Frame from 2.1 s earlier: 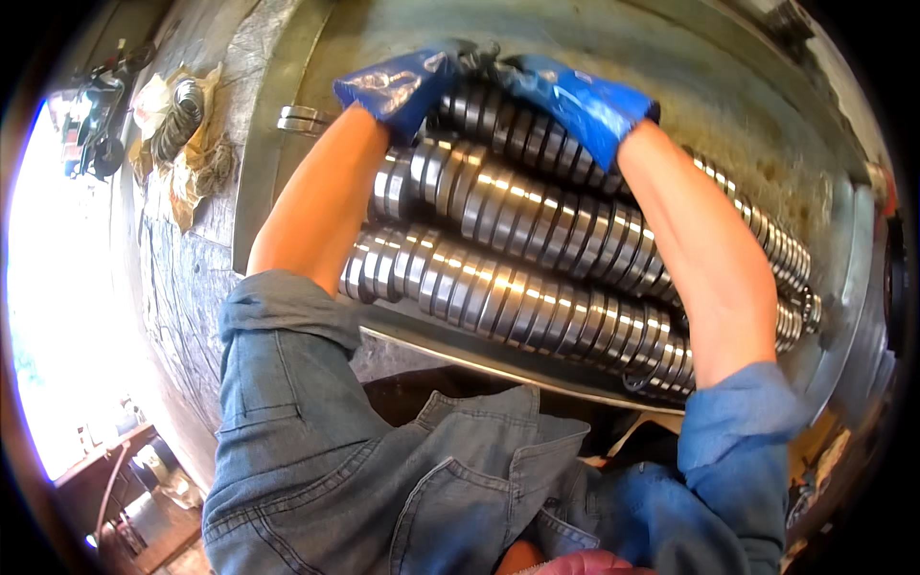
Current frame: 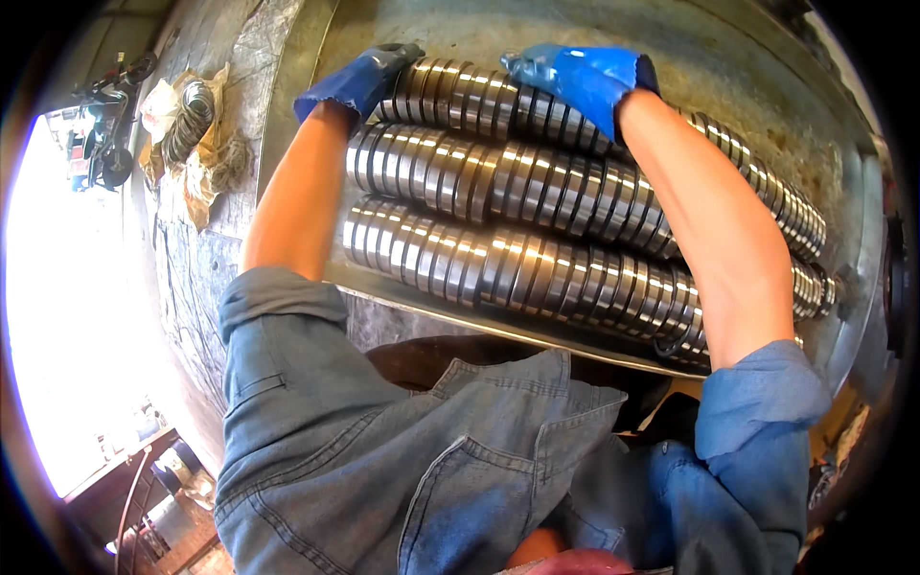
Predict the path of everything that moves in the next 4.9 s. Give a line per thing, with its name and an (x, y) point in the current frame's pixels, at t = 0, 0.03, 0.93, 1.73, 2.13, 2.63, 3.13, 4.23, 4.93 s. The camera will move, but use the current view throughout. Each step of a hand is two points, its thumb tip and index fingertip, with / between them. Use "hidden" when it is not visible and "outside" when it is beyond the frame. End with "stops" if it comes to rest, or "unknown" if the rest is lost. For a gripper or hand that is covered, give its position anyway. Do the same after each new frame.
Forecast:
few steel bearing rings: (827, 295) (827, 295) (827, 295) (827, 295) (827, 295) (837, 376) (817, 396) (787, 354) (787, 354)
long row of steel bearing rings: (582, 126) (581, 126) (631, 142) (662, 144) (653, 139) (647, 123) (638, 114) (642, 130) (651, 133)
left hand: (421, 49)/(422, 59) (418, 50)/(423, 60) (449, 53)/(422, 58) (390, 94)/(427, 48) (431, 72)/(437, 55) (444, 44)/(444, 65) (434, 48)/(423, 65) (382, 73)/(387, 79) (392, 65)/(406, 76)
right hand: (520, 70)/(520, 76) (520, 71)/(519, 77) (690, 99)/(677, 87) (795, 175)/(782, 161) (832, 244)/(823, 228) (817, 314)/(807, 295) (811, 349)/(804, 329) (822, 301)/(810, 286) (830, 286)/(817, 279)

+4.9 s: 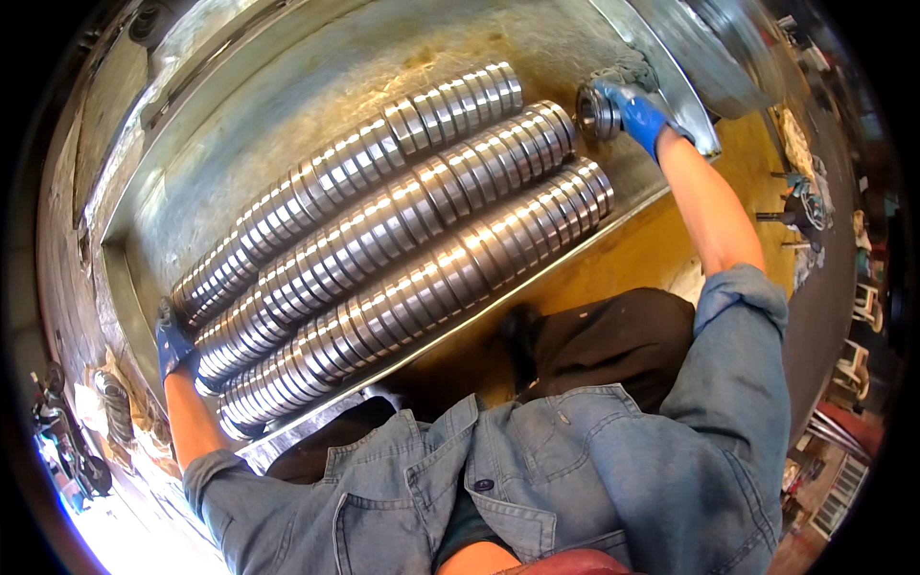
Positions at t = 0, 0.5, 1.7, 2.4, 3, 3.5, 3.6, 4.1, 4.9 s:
steel wire cable: hidden hidden hidden (688, 315) (688, 315) (684, 311) (683, 311) (784, 273) (655, 106)
small stack of steel bearing rings: (597, 111) (528, 84) (506, 81) (519, 79) stops
long row of steel bearing rings: (338, 170) (354, 169) (321, 188) (370, 132) (365, 132) (337, 158) stops
left hand: (162, 300)/(180, 294) (164, 306)/(181, 302) (165, 317)/(158, 309) (263, 203)/(261, 184) (245, 231)/(251, 224) (240, 222)/(249, 222) (238, 222)/(248, 222) (246, 210)/(251, 206) (542, 204)/(544, 150)
right hand: (598, 85)/(585, 95) (528, 60)/(512, 58) (507, 73)/(499, 51) (715, 359)/(712, 365) (682, 363)/(678, 374) (603, 401)/(611, 408) (608, 400)/(612, 407) (760, 248)/(745, 237) (570, 163)/(566, 171)

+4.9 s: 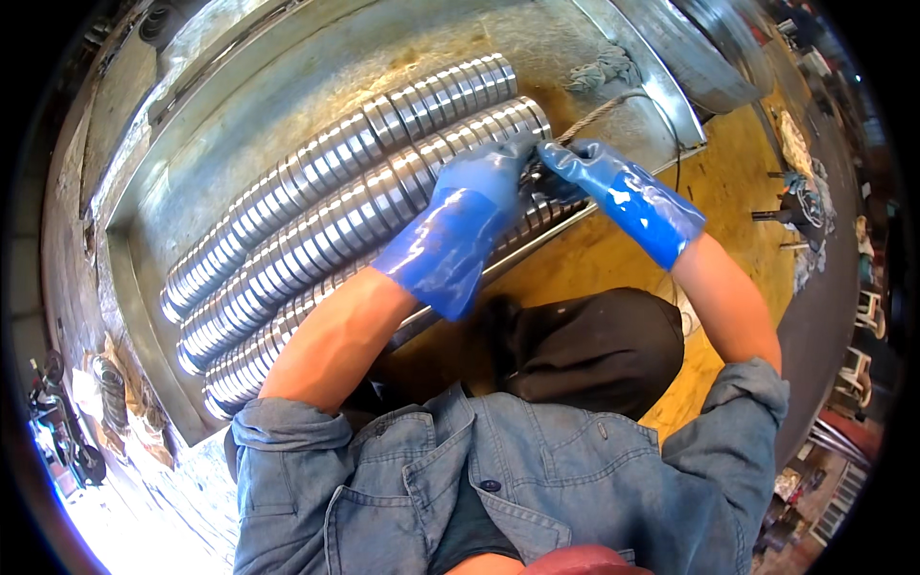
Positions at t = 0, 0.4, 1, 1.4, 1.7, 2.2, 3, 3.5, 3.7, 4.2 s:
steel wire cable: (632, 95) (610, 124) (632, 142) (664, 147) (676, 147) (670, 159) (658, 187) (654, 191) (662, 184) (641, 193)
left hand: (517, 186)/(520, 136) (534, 173)/(537, 152) (552, 185)/(555, 160) (536, 178)/(547, 167) (541, 166)/(556, 159) (455, 138)/(456, 118) (465, 153)/(464, 125) stops
right hand: (543, 146)/(544, 157) (618, 134)/(613, 86) (657, 147)/(645, 123) (698, 155)/(690, 144) (710, 148)/(706, 144) (690, 159)/(683, 158) (646, 134)/(647, 119) (681, 209)/(671, 212) (686, 186)/(683, 194) (639, 137)/(639, 120)

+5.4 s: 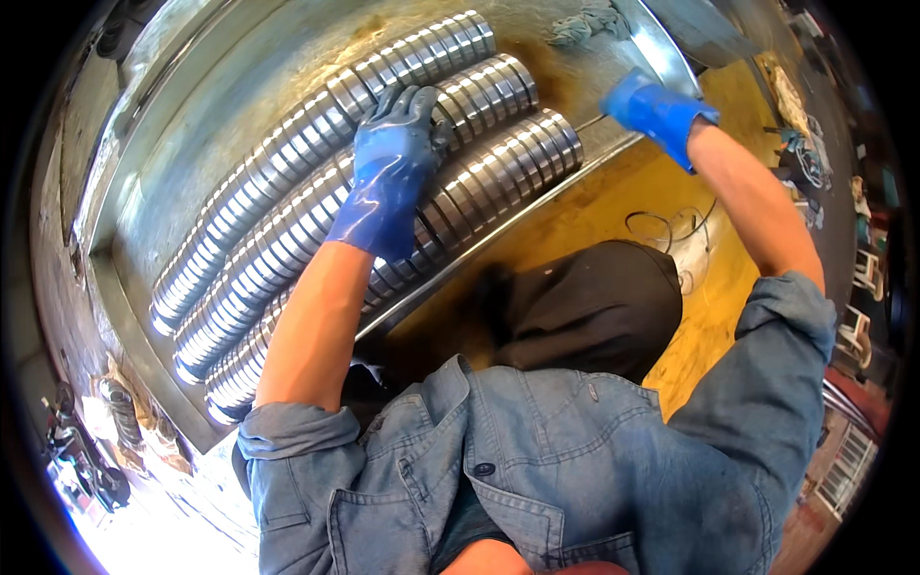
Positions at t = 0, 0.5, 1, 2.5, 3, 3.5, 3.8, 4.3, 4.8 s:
steel wire cable: (597, 121) (639, 139) (669, 137) (641, 104) (579, 154) (648, 174) (627, 180) (599, 178) (604, 184)
left hand: (441, 121)/(430, 85) (449, 117)/(437, 83) (446, 122)/(436, 99) (204, 384)/(210, 383) (202, 405)/(191, 403) (219, 397)/(214, 393) (183, 443)/(189, 442) (182, 415)/(186, 414) (175, 412)/(177, 409)
right hand: (625, 108)/(616, 107) (661, 145)/(671, 109) (692, 160)/(685, 160) (672, 101)/(664, 96) (607, 124)/(602, 121) (606, 138)/(598, 99) (693, 190)/(702, 168) (651, 319)/(661, 311) (599, 313)/(602, 320)

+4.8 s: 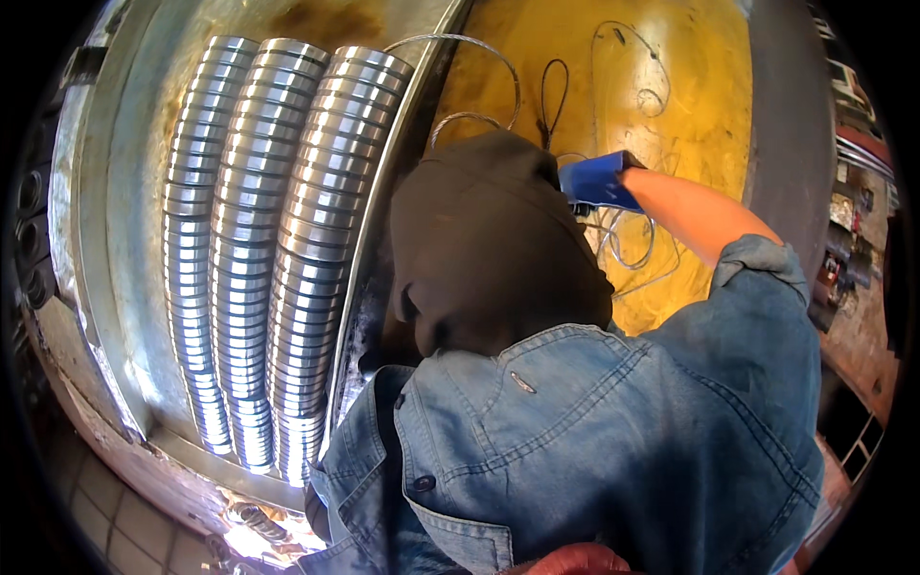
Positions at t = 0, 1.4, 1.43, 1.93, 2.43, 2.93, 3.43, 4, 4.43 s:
steel wire cable: (496, 57) (491, 30) (478, 28) (505, 23) (390, 119) (388, 149) (412, 141) (410, 129) (419, 113)
left hand: (283, 497)/(284, 493) (312, 485)/(297, 481) (312, 487)/(297, 483) (317, 465)/(288, 461) (297, 469)/(281, 458) (281, 510)/(269, 499) (275, 491)/(266, 487) (270, 478)/(270, 477) (259, 466)/(248, 460)
right hand: (567, 193)/(575, 196) (568, 65)/(579, 80) (567, 64)/(579, 79) outside outside outside outside outside outside

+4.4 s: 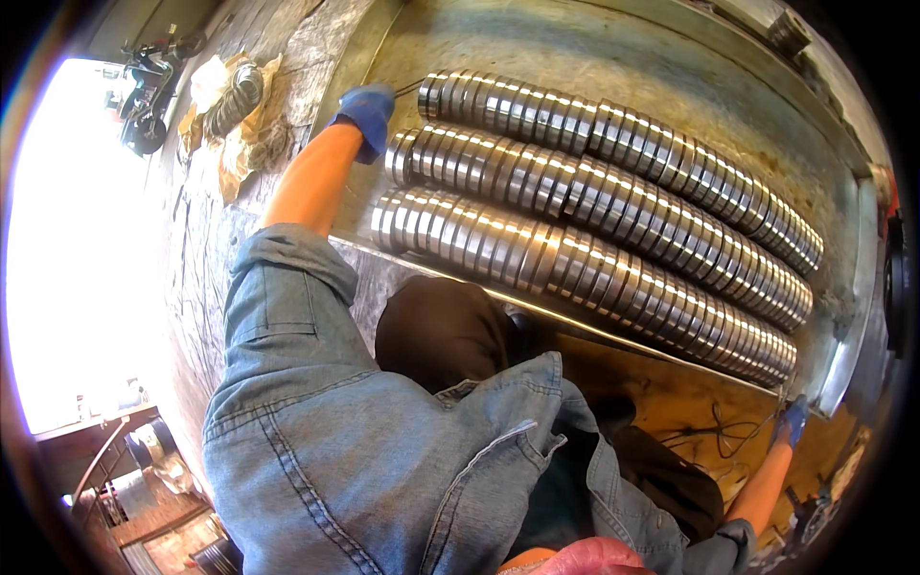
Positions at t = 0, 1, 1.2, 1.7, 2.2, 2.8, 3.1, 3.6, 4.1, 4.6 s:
steel wire cable: (772, 411) (767, 405) (765, 397) (764, 404) (767, 406) (766, 413) (765, 408) (768, 415) (767, 414) (785, 380)
left hand: (369, 139)/(374, 123) (336, 133)/(345, 127) (310, 154)/(317, 144) (330, 181)/(330, 167) (363, 157)/(374, 155) (351, 201)/(335, 190) (367, 208)/(362, 220) (394, 169)/(389, 165) (379, 205)/(380, 202) (365, 204)/(372, 188)

